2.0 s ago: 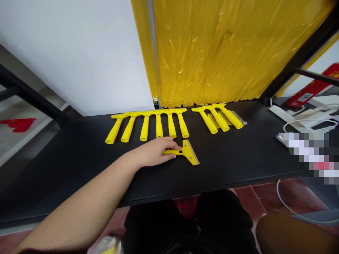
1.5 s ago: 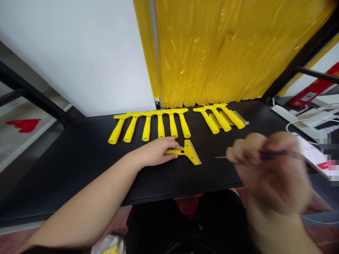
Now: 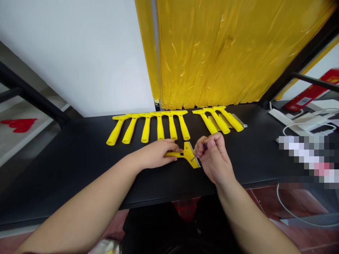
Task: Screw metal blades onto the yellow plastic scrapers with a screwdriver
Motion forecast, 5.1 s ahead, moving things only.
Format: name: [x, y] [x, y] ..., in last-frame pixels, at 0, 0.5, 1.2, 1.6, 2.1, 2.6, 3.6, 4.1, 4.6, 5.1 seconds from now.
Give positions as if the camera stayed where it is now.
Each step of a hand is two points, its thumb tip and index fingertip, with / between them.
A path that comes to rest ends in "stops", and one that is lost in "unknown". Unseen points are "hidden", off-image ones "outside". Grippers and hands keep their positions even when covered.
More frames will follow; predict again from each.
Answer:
right hand: [208, 140]/[209, 147] [212, 138]/[212, 146] [200, 148]/[204, 150] [208, 143]/[201, 139] [211, 137]/[205, 140] [206, 139]/[204, 141] [211, 136]/[202, 145] [216, 136]/[208, 140] [211, 140]/[209, 144] [216, 137]/[206, 147]

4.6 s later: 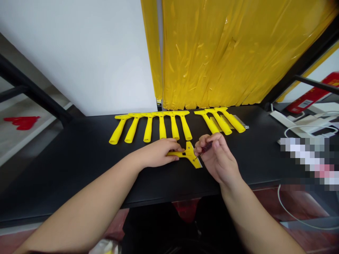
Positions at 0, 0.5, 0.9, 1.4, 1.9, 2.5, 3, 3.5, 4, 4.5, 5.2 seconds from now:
yellow plastic scraper: [178, 154] [178, 154] [178, 153] [177, 153] [176, 142] [174, 135] [174, 138] [164, 129] [164, 130] stops
small dark-handled screwdriver: [206, 148] [210, 151] [211, 155] [215, 151] [214, 118] [204, 130] [200, 134] [200, 143] [194, 148] stops
left hand: [179, 159]/[184, 154] [179, 159]/[183, 155] [178, 158]/[183, 154] [179, 158]/[183, 154] [177, 146]/[179, 142] [175, 139]/[178, 134] [176, 142]/[179, 136] [166, 132]/[165, 127] [166, 133]/[167, 129] stops
right hand: [214, 140]/[212, 144] [220, 137]/[210, 147] [221, 139]/[207, 147] [230, 132]/[210, 144] [200, 121]/[204, 119] [191, 138]/[190, 127] [190, 138]/[188, 139] [194, 152]/[193, 153] [189, 162]/[186, 153] [188, 161]/[186, 156] [189, 159]/[188, 154]

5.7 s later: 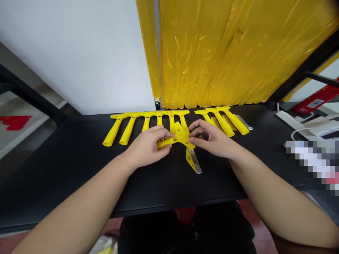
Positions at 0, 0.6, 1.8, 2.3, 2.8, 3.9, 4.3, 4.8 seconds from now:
yellow plastic scraper: [171, 140] [173, 149] [167, 163] stops
metal blade with yellow clamp plate: [193, 161] [193, 161] [193, 160] [193, 160] [193, 160] [202, 132] [204, 126] [205, 128]
small dark-handled screwdriver: [204, 135] [198, 138] [207, 142] hidden hidden [208, 138] [208, 130] [216, 116]
left hand: [169, 145]/[173, 140] [174, 153]/[179, 148] [161, 168]/[165, 163] stops
right hand: [189, 140]/[190, 132] [184, 144]/[186, 133] [193, 154]/[193, 155] unknown

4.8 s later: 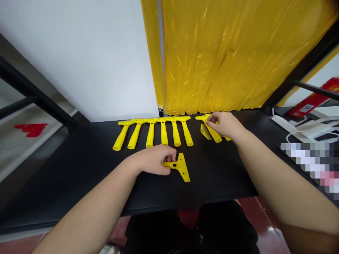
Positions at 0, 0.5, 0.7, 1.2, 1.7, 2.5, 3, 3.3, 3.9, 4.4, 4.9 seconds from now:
yellow plastic scraper: [171, 164] [170, 157] [176, 152] [191, 129] [198, 133] [200, 129] [197, 126] stops
yellow plastic scraper: [186, 131] [186, 131] [186, 131] [186, 131] [186, 131] [186, 131] [186, 131] [186, 131] [176, 115] [172, 105] [180, 121]
small dark-handled screwdriver: [215, 121] hidden hidden hidden hidden [214, 127] [212, 126] [213, 126] [212, 125] [207, 133] [225, 109]
left hand: [167, 170]/[170, 165] [175, 153]/[176, 146] [182, 143]/[181, 137] [194, 126]/[194, 123] [202, 124]/[198, 121] [206, 143]/[205, 136] [195, 132]/[190, 128] [192, 135]/[188, 133] [181, 117]/[178, 115] [175, 110]/[176, 107] [175, 134]/[178, 127]
right hand: [208, 123]/[208, 123] [209, 131]/[212, 129] [208, 130]/[213, 129] [208, 130]/[213, 128] [208, 130]/[213, 128] [207, 129]/[213, 128] [205, 127]/[207, 128] [205, 127]/[207, 128] [203, 127]/[204, 127] [198, 138]/[200, 133] [220, 110]/[215, 106]

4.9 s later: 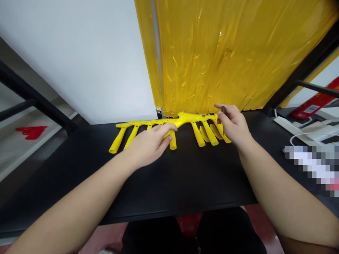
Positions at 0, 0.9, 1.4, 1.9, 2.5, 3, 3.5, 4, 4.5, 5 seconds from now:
yellow plastic scraper: [176, 123] [182, 161] stops
small dark-handled screwdriver: [224, 111] [193, 136] [193, 139] [194, 141] [191, 140] [193, 137] [196, 138] [193, 135] stops
left hand: [170, 137]/[175, 130] [180, 166]/[185, 165] [180, 166]/[186, 164] [180, 166]/[189, 164] [180, 166]/[188, 164] [180, 166]/[188, 164] [179, 165]/[188, 163] stops
right hand: [219, 112]/[214, 108] [191, 134]/[196, 126] [190, 140]/[195, 134] [192, 145]/[196, 141] [191, 138]/[191, 137] [194, 127]/[191, 139] [196, 123]/[190, 136] [195, 125]/[192, 129] [192, 128]/[193, 133] [194, 129]/[192, 134]

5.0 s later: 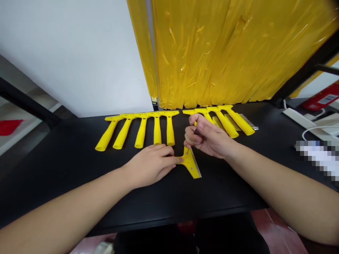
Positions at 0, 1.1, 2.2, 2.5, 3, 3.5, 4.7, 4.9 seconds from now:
small dark-handled screwdriver: [194, 134] [191, 132] [191, 134] [196, 132] [198, 146] [198, 151] [194, 145] [197, 145]
right hand: [195, 122]/[192, 129] [193, 119]/[190, 130] [194, 121]/[194, 128] [200, 112]/[195, 127] [196, 133]/[200, 144] [193, 160]/[201, 154] [194, 136]/[195, 142] [193, 132]/[195, 149]

